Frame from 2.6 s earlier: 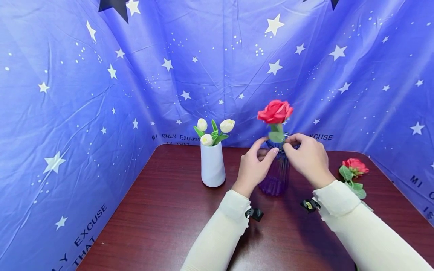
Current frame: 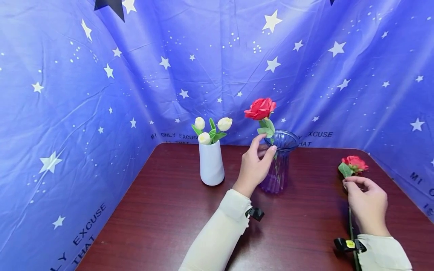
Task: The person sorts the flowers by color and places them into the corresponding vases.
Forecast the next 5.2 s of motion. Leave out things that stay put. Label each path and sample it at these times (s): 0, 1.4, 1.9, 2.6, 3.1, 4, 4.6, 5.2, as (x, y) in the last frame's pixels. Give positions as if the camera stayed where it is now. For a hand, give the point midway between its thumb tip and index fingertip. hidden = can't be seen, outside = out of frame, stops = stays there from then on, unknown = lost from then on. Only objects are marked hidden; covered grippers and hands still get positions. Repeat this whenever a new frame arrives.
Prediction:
red rose with long leafy stem: (348, 183) (351, 189) (350, 191) (350, 192) (348, 190) (358, 180) (359, 174) (350, 160)
right hand: (354, 180) (361, 194) (358, 202) (357, 203) (355, 199) (363, 188) (364, 181) (358, 171)

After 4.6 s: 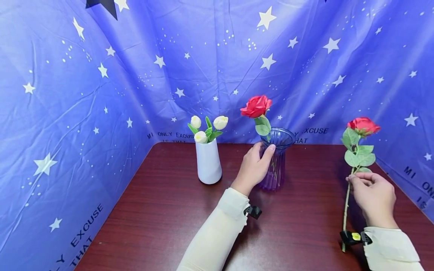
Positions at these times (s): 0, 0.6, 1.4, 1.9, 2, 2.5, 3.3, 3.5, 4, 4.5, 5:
red rose with long leafy stem: (354, 170) (346, 157) (354, 145) (356, 140) (357, 137) (359, 127) (361, 109) (362, 101) (367, 91) (372, 76) (373, 66)
right hand: (359, 177) (353, 167) (353, 160) (353, 157) (353, 155) (354, 147) (354, 129) (354, 123) (355, 111) (357, 99) (360, 88)

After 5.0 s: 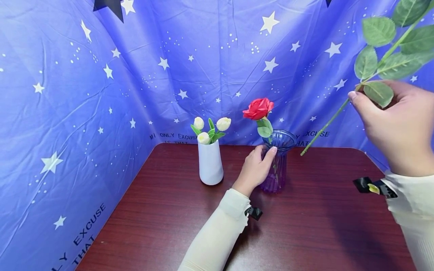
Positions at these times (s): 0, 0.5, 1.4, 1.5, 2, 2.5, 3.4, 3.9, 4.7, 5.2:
red rose with long leafy stem: (374, 70) (368, 66) (357, 58) (358, 57) (340, 70) (321, 89) (296, 114) (289, 119) (286, 123) (285, 125)
right hand: (361, 91) (354, 85) (346, 76) (346, 76) (332, 89) (316, 106) (297, 133) (293, 138) stops

